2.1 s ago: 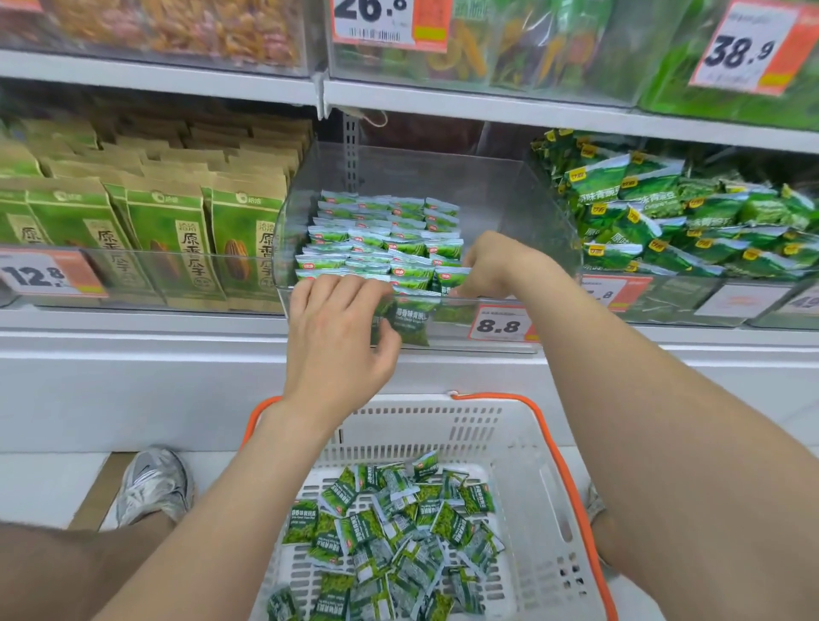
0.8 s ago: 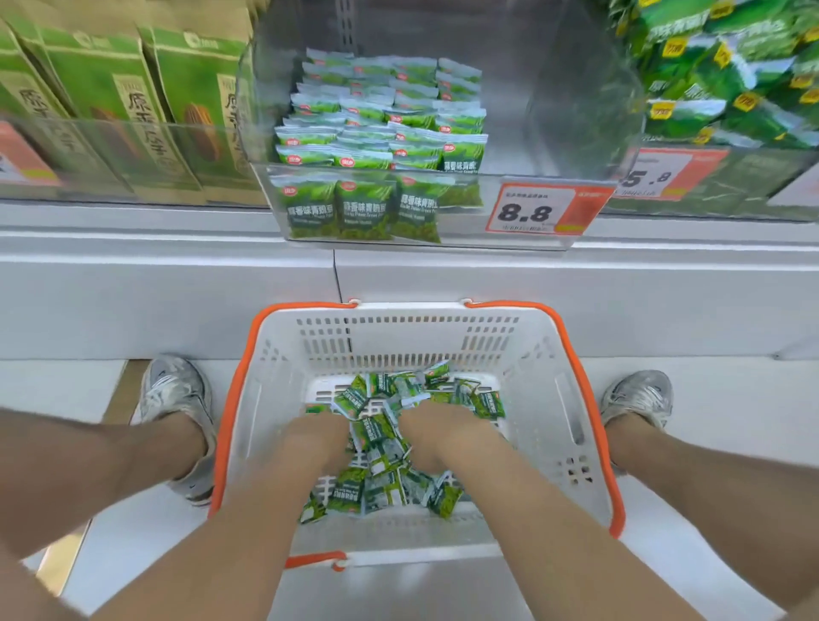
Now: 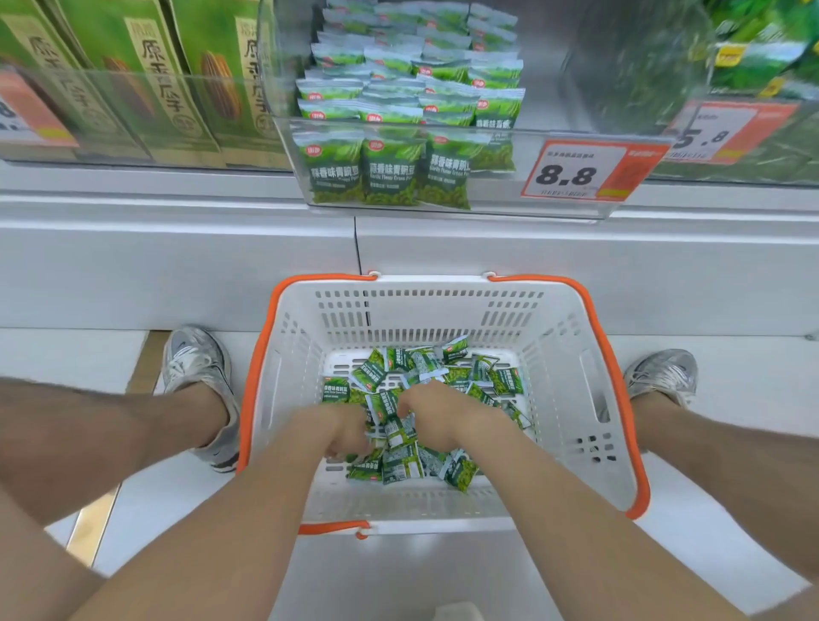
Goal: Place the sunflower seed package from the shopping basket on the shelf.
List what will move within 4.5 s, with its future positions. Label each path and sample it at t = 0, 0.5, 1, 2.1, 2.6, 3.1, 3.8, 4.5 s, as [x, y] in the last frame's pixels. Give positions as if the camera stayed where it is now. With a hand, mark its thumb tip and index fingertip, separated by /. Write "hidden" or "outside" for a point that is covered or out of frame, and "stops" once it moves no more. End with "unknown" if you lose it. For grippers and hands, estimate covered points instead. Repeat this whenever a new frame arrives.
small green snack packet: [364, 449] [437, 333] [494, 204] [500, 113] stops
small green snack packet: [335, 391] [335, 391] [335, 391] [335, 391] [335, 391] [365, 356] [400, 315] [512, 127]
left hand: [371, 447]/[345, 455] [420, 330]/[424, 313] [454, 234]/[451, 204] [418, 153]/[433, 104] [376, 335]/[381, 329] [327, 412]/[350, 374] [411, 347]/[407, 284] [429, 151]/[455, 114]
right hand: [430, 422]/[404, 409] [424, 337]/[433, 318] [476, 218]/[481, 195] [510, 60]/[522, 50] [427, 330]/[427, 328] [410, 352]/[407, 357] [401, 319]/[404, 305] [497, 119]/[529, 94]

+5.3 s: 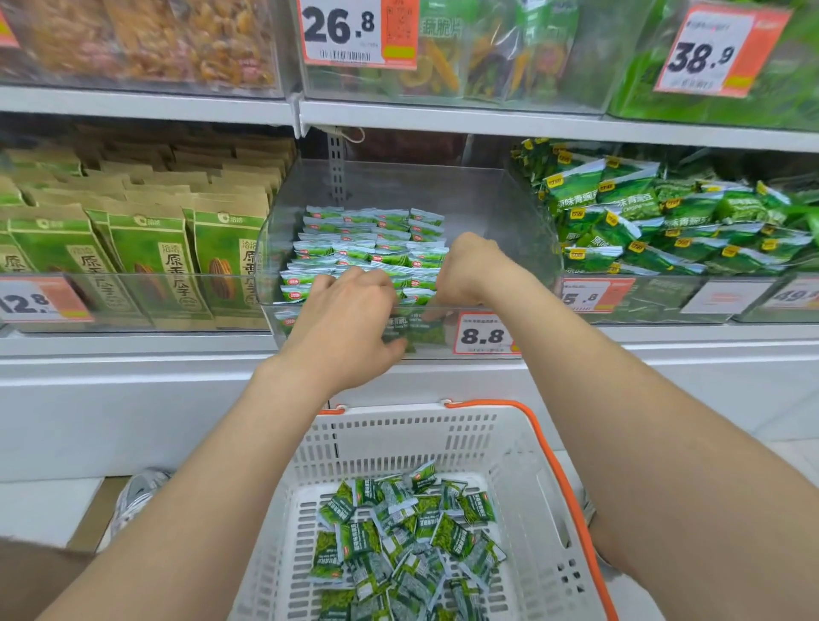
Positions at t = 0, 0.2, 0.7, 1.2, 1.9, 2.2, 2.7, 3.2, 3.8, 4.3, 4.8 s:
small green snack packet: [335, 604] [335, 604] [335, 604] [357, 561] [386, 504] [403, 441] [450, 250] [428, 294] [436, 296] stops
left hand: [409, 334]/[393, 312] [411, 334]/[406, 291] [388, 470]/[380, 473] [329, 616]/[355, 577] [378, 531]/[368, 515] [403, 461]/[383, 448] [387, 287]/[391, 271] [415, 320]/[405, 320] [394, 362]/[397, 360] [413, 571]/[438, 554] [442, 559]/[443, 530]
right hand: [418, 313]/[451, 284] [424, 287]/[454, 273] [420, 489]/[434, 498] [411, 563]/[412, 558] [399, 513]/[398, 483] [405, 442]/[410, 421] [445, 239]/[454, 232] [434, 316]/[450, 303] [433, 348]/[435, 359] [473, 535]/[480, 540] [484, 519]/[463, 521]

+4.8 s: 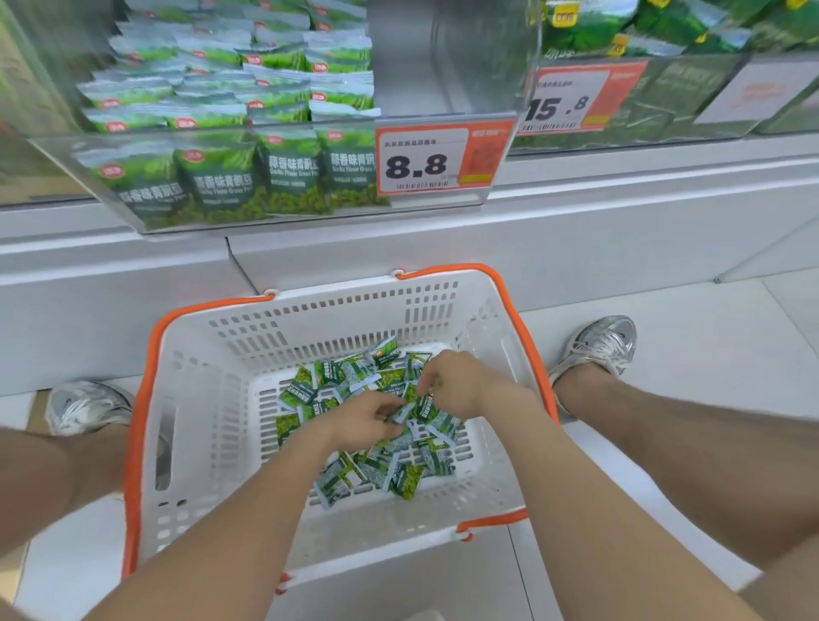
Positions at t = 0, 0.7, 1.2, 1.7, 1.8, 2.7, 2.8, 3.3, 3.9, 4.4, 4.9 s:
small green snack packet: [406, 410] [405, 296] outside [382, 16] [378, 15] [385, 33] stops
small green snack packet: hidden hidden hidden hidden hidden hidden hidden hidden [391, 320] [413, 109] [402, 63]
left hand: [404, 427]/[406, 400] [408, 313]/[390, 285] [281, 8]/[290, 8] [304, 77]/[287, 22] [302, 77]/[287, 24] [373, 293]/[374, 269] [374, 330]/[364, 332] [333, 398]/[376, 363] [386, 305]/[388, 289] [243, 85]/[289, 83] [305, 103]/[306, 44]
right hand: [444, 388]/[423, 392] [407, 296]/[405, 275] outside [411, 2]/outside [405, 3]/outside [383, 255]/[381, 248] [400, 305]/[395, 296] [425, 352]/[410, 345] [382, 333]/[389, 282] [393, 101]/[395, 36] [410, 29]/outside

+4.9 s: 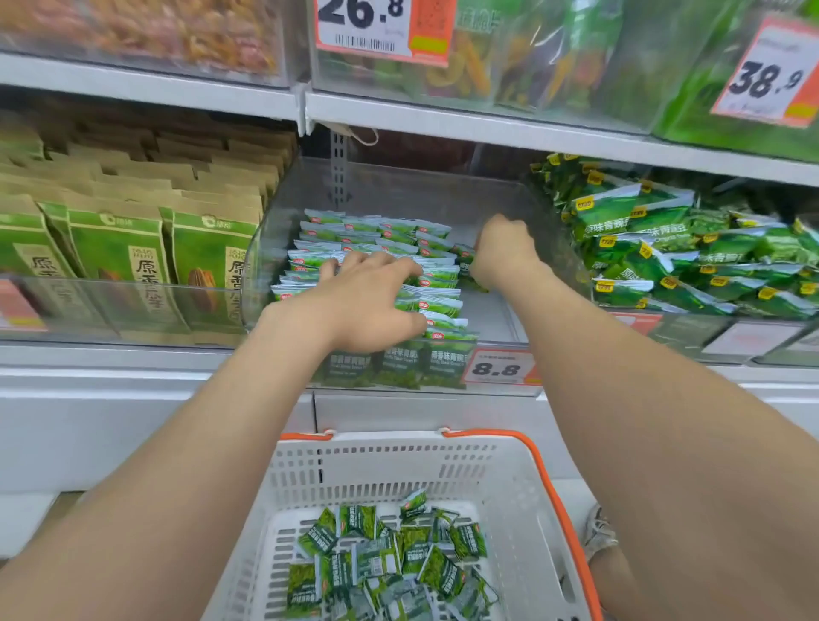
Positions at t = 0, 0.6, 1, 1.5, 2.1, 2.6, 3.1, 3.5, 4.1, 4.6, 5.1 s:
small green snack packet: [470, 273] [457, 242] [455, 233] [465, 252] stops
small green snack packet: [358, 520] [358, 520] [358, 520] [358, 520] [362, 519] [378, 514] [416, 504] [479, 395] [468, 231] [464, 258] [466, 266]
left hand: [422, 318]/[421, 273] [424, 311]/[422, 277] [416, 289]/[409, 267] [373, 438]/[383, 434] [348, 523]/[343, 525] [362, 512]/[361, 500] [404, 479]/[403, 476] [435, 348]/[448, 341] [418, 305]/[418, 274] [418, 299]/[413, 287] [400, 399]/[398, 399]
right hand: [485, 263]/[493, 240] [466, 246]/[489, 222] [462, 233]/[471, 228] [426, 458]/[414, 446] [411, 534]/[403, 527] [431, 520]/[414, 504] [405, 513]/[414, 501] [474, 395]/[474, 391] [477, 245]/[492, 223] [482, 253]/[510, 200] [438, 371]/[445, 364]

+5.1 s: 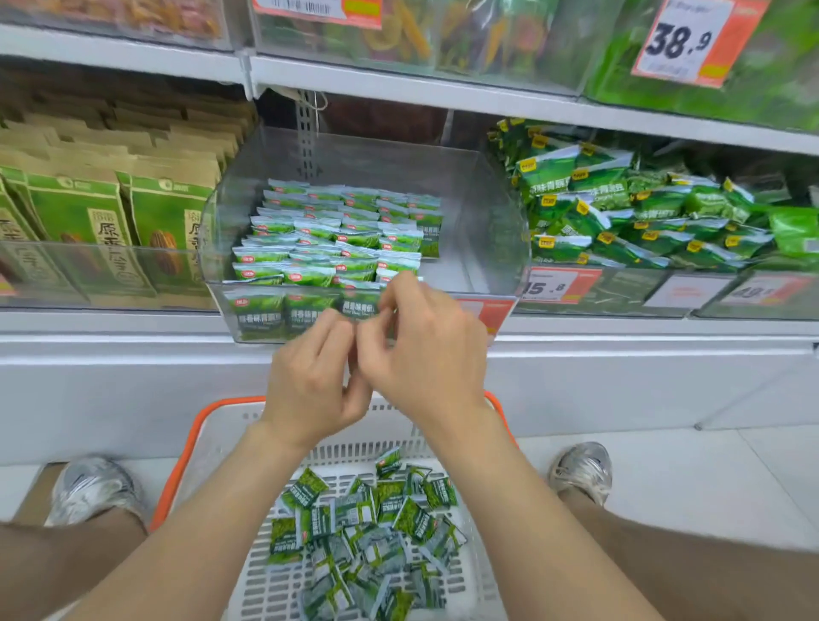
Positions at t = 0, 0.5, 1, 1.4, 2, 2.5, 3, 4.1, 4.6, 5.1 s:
small green snack packet: [305, 490] [305, 490] [312, 492] [340, 464] [392, 401] [436, 208] [427, 242] stops
small green snack packet: hidden hidden hidden hidden hidden hidden hidden hidden [368, 502] [384, 451]
left hand: [354, 347]/[353, 348] [296, 501]/[292, 499] [311, 504]/[288, 498] [335, 466]/[335, 459] [370, 369]/[381, 377] [371, 256]/[362, 241] [366, 260]/[354, 254] [341, 512]/[355, 500] [359, 524]/[359, 504] [364, 434]/[373, 452]
right hand: [384, 317]/[390, 311] [358, 467]/[368, 473] [356, 481]/[363, 486] [368, 472]/[365, 453] [382, 404]/[398, 410] [444, 214]/[458, 193] [437, 234]/[451, 202] [408, 490]/[410, 493] [421, 491]/[417, 497] [379, 462]/[391, 465]

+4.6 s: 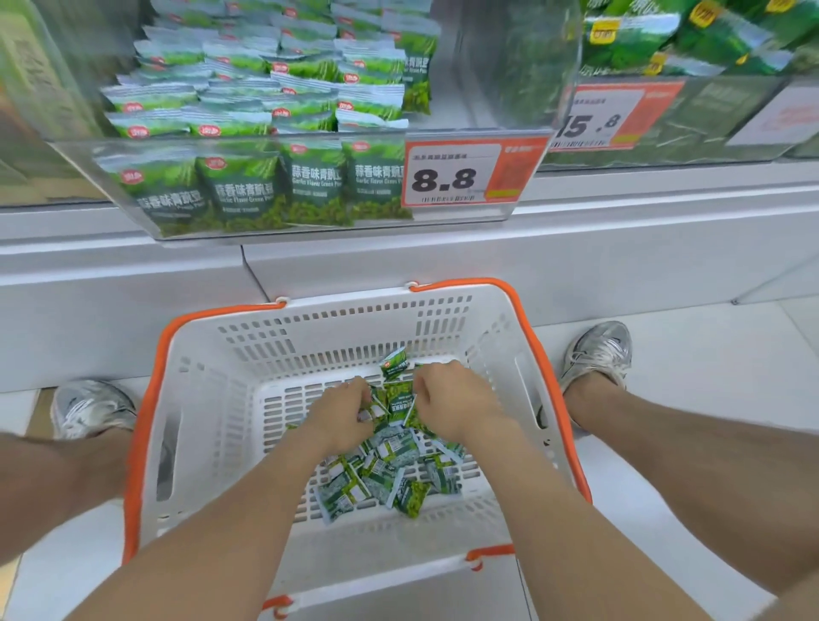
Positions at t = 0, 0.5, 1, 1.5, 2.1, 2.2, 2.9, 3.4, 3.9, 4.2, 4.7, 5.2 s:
small green snack packet: [375, 402] [382, 355] [376, 215] [424, 31] [422, 84] stops
small green snack packet: [286, 449] [286, 449] [286, 449] [286, 449] [286, 449] [286, 449] [286, 449] [288, 431] [289, 415] [330, 372] [365, 312] outside
left hand: [367, 424]/[365, 406] [356, 340]/[370, 358] [309, 145]/[339, 191] [356, 84]/[354, 69] [351, 88]/[354, 72] [346, 68]/[344, 65] [320, 325]/[323, 314] [305, 454]/[297, 424] [294, 433]/[277, 412] [332, 398]/[343, 360] [328, 300]/[331, 286] [306, 68]/[287, 59]
right hand: [429, 392]/[425, 397] [376, 369]/[390, 371] [377, 204]/[379, 227] [443, 37]/[460, 27] [425, 74]/[445, 46] [436, 70]/[458, 39] [362, 333]/[362, 326] [377, 421]/[381, 425] [385, 418]/[390, 421] [331, 387]/[344, 334] [360, 301]/[352, 292] outside

